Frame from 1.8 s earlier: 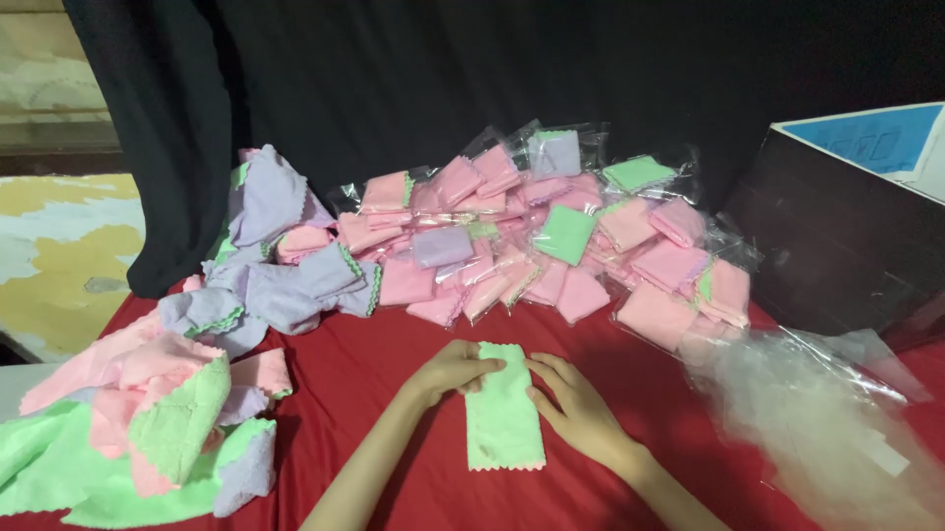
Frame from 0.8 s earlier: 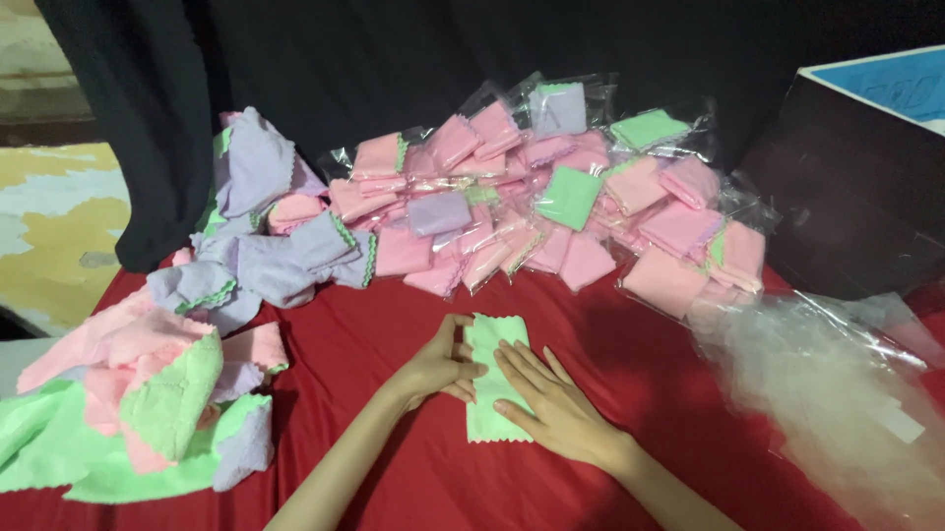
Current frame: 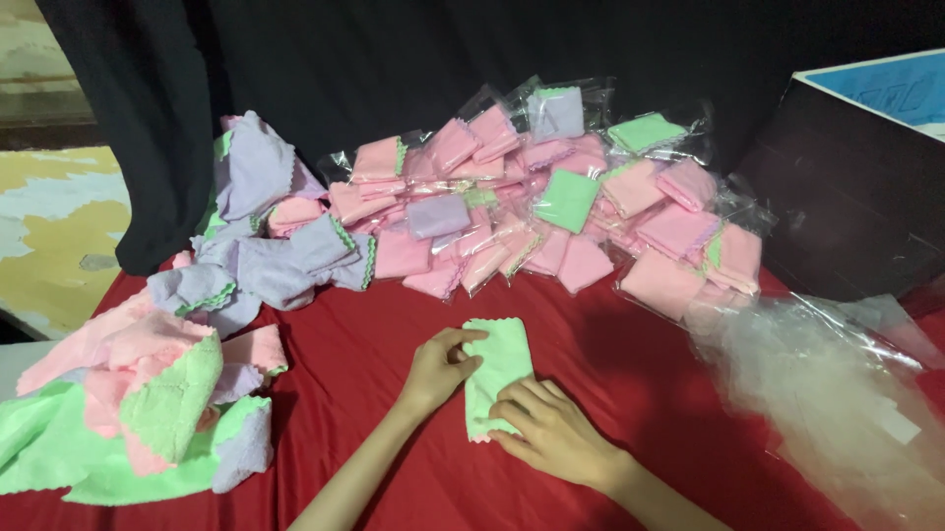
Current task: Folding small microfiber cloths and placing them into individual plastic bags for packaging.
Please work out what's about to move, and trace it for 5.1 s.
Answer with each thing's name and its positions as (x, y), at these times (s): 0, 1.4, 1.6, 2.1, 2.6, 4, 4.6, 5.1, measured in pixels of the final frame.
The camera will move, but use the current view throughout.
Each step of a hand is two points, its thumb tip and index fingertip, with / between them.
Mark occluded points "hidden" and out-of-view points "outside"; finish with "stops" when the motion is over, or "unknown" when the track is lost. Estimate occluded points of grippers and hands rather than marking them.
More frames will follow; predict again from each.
green and pink microfiber cloth: (499, 378) (496, 341) stops
clear plastic bag: hidden hidden hidden hidden hidden (655, 362) (518, 343) (498, 376)
left hand: (480, 359)/(487, 338) (475, 338)/(465, 354) (474, 336)/(456, 338) (483, 352)/(483, 318) (445, 339)/(448, 319) (628, 365)/(631, 357) (511, 333)/(514, 339) (485, 362)/(501, 359)
right hand: (491, 430)/(495, 419) (526, 329)/(526, 340) (528, 331)/(532, 314) (503, 374)/(502, 329) (825, 375)/(835, 345) (631, 332)/(623, 323) (550, 374)/(552, 363) (541, 377)/(525, 372)

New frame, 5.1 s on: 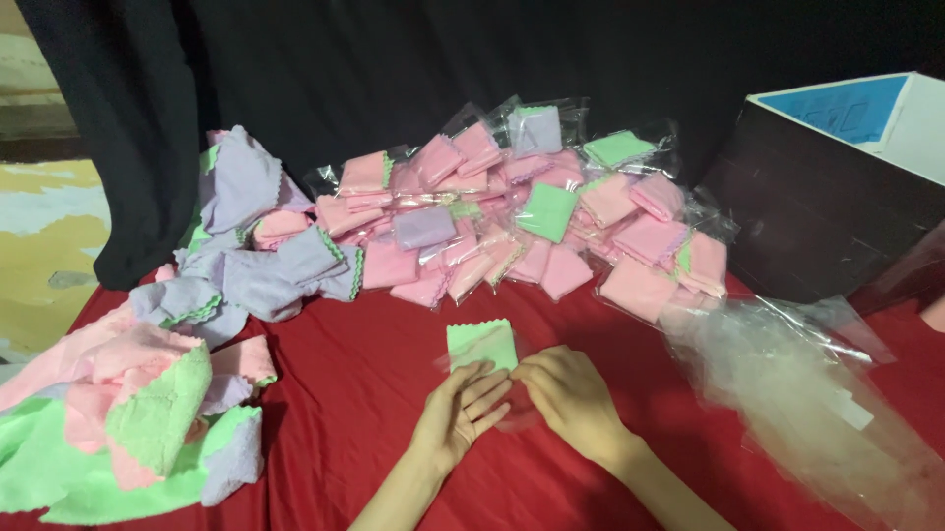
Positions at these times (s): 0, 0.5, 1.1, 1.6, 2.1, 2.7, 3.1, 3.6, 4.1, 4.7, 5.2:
green and pink microfiber cloth: (481, 347) (477, 349) (529, 355) (521, 366) (529, 362) (536, 348) (520, 354) (530, 350) (509, 366) stops
clear plastic bag: (490, 381) (423, 334) (436, 323) (456, 318) (466, 316) (463, 325) (470, 335) (482, 343) (469, 338) (472, 331) (479, 334)
left hand: (477, 366)/(493, 364) (419, 319)/(425, 304) (430, 307)/(433, 293) (447, 310)/(464, 309) (472, 317)/(476, 300) (480, 339)/(474, 306) (495, 356)/(470, 315) (490, 336)/(496, 333) (478, 330)/(488, 323) (472, 336)/(485, 307) (492, 342)/(493, 316)
right hand: (531, 380)/(516, 376) (486, 395)/(466, 380) (537, 335)/(529, 315) (520, 351)/(534, 331) (531, 342)/(548, 323) (527, 343)/(523, 335) (519, 361)/(517, 322) (541, 358)/(518, 332) (522, 389)/(491, 354) (514, 372)/(501, 364) (515, 368)/(505, 345)

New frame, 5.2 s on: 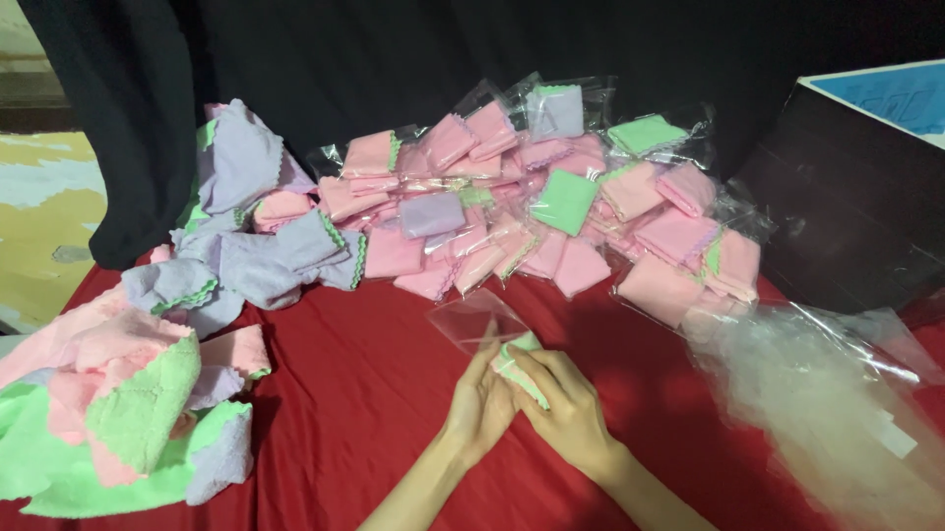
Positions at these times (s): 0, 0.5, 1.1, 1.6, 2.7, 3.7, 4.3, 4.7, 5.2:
green and pink microfiber cloth: (521, 369) (495, 345) (467, 368) (496, 352) (500, 340) (605, 174) (616, 136) stops
clear plastic bag: (484, 333) (480, 331) (459, 358) (495, 352) (506, 331) (608, 170) (623, 120) stops
left hand: (498, 343)/(500, 314) (475, 331)/(500, 322) (416, 326)/(491, 313) (458, 325)/(464, 305) (486, 348)/(473, 330) (412, 329)/(409, 314) (411, 339)/(400, 319) (325, 309)/(316, 303) (241, 309)/(223, 307)
right hand: (521, 373)/(511, 350) (522, 386)/(487, 359) (464, 470)/(458, 378) (518, 404)/(492, 340) (539, 344)/(538, 320) (642, 190)/(653, 172) (554, 337)/(547, 308) (547, 403)/(537, 369) (553, 405)/(543, 371)

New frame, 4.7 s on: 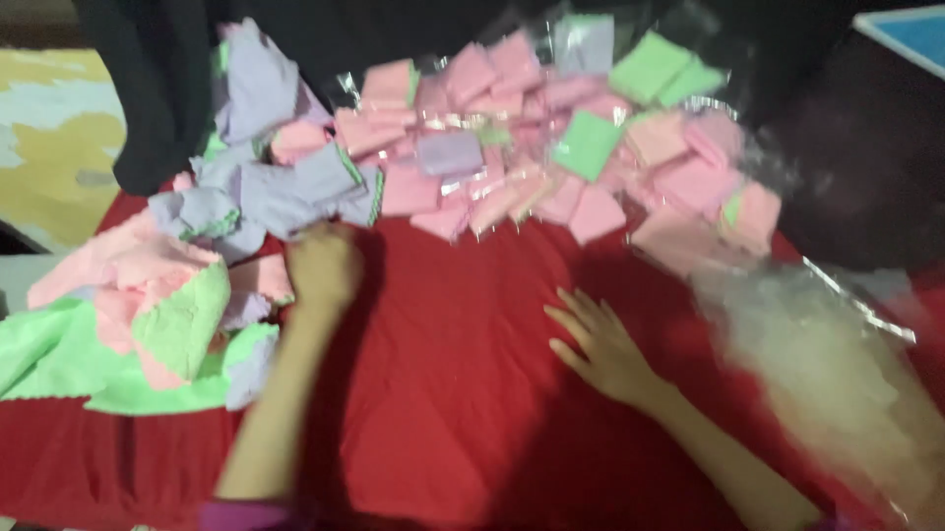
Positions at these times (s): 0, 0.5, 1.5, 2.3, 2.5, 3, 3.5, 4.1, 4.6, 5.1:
green and lavender microfiber cloth: (195, 212) (196, 211) (284, 247) (527, 367) (529, 306) (520, 330) (520, 344) (554, 339) stops
left hand: (343, 244)/(335, 238) (262, 240)/(245, 238) (357, 135)/(350, 177) (433, 263)/(429, 275) (433, 234)/(439, 241) (422, 353)/(432, 347) (439, 361)/(442, 325) (539, 344)/(544, 303) (519, 333)/(521, 302) (514, 370)/(504, 305)
right hand: (553, 342)/(545, 311) (558, 345)/(552, 313) (553, 339)/(560, 277) (640, 342)/(637, 346) (646, 274)/(639, 266) (601, 377)/(587, 368) (600, 395)/(585, 386) (606, 381)/(598, 368) (591, 386)/(580, 366) (558, 386)/(554, 379)

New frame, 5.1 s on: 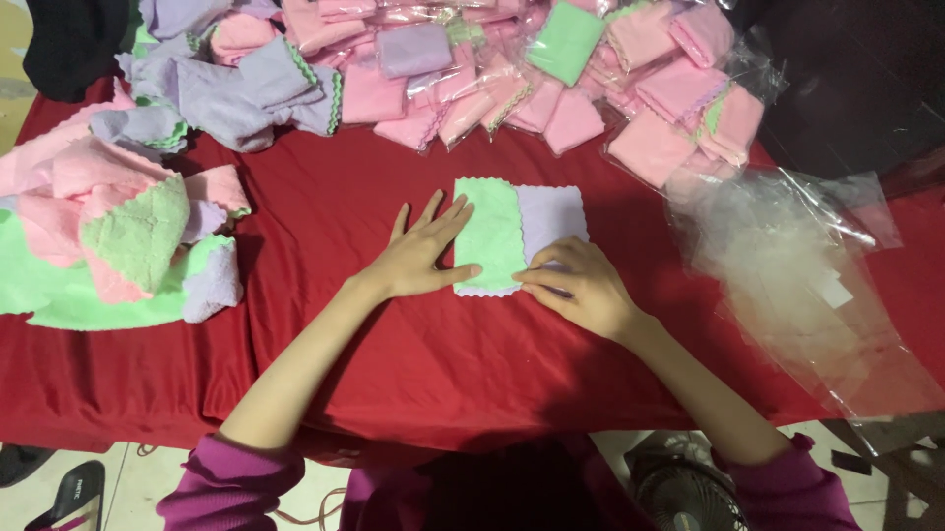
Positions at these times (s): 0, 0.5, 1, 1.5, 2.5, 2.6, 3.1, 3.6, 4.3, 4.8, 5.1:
green and lavender microfiber cloth: (518, 237) (519, 237) (519, 241) (518, 242) (522, 243) (512, 243) (489, 238) stops
right hand: (525, 287)/(521, 280) (518, 293)/(516, 288) (500, 200)/(500, 190) (492, 222)/(484, 193) (550, 215)/(563, 206) (526, 209)/(536, 192) (488, 222)/(474, 207) (512, 284)/(497, 244) (535, 291)/(515, 268) (538, 275)/(529, 271) (528, 294)/(527, 267)

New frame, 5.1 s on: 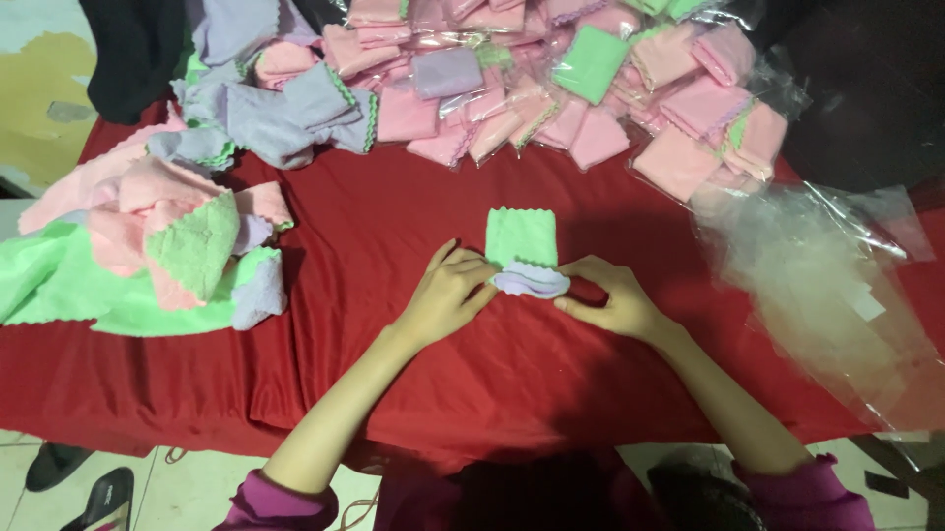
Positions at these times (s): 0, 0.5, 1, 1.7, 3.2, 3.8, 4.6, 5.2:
green and lavender microfiber cloth: (524, 254) (526, 253) (526, 235) stops
clear plastic bag: hidden hidden hidden hidden hidden (836, 258) (787, 146) (552, 204)
left hand: (498, 287)/(497, 285) (500, 287)/(500, 282) (508, 222)/(496, 232) (500, 212)/(486, 209) (486, 217)/(478, 192) (485, 219)/(478, 199) (515, 221)/(513, 190) (544, 248)/(532, 186)
right hand: (559, 304)/(558, 278) (555, 291)/(550, 274) (546, 224)/(563, 246) (554, 227)/(548, 210) (728, 183)/(733, 178) (837, 259)/(831, 254) (817, 126)/(817, 125) (584, 145)/(583, 138)

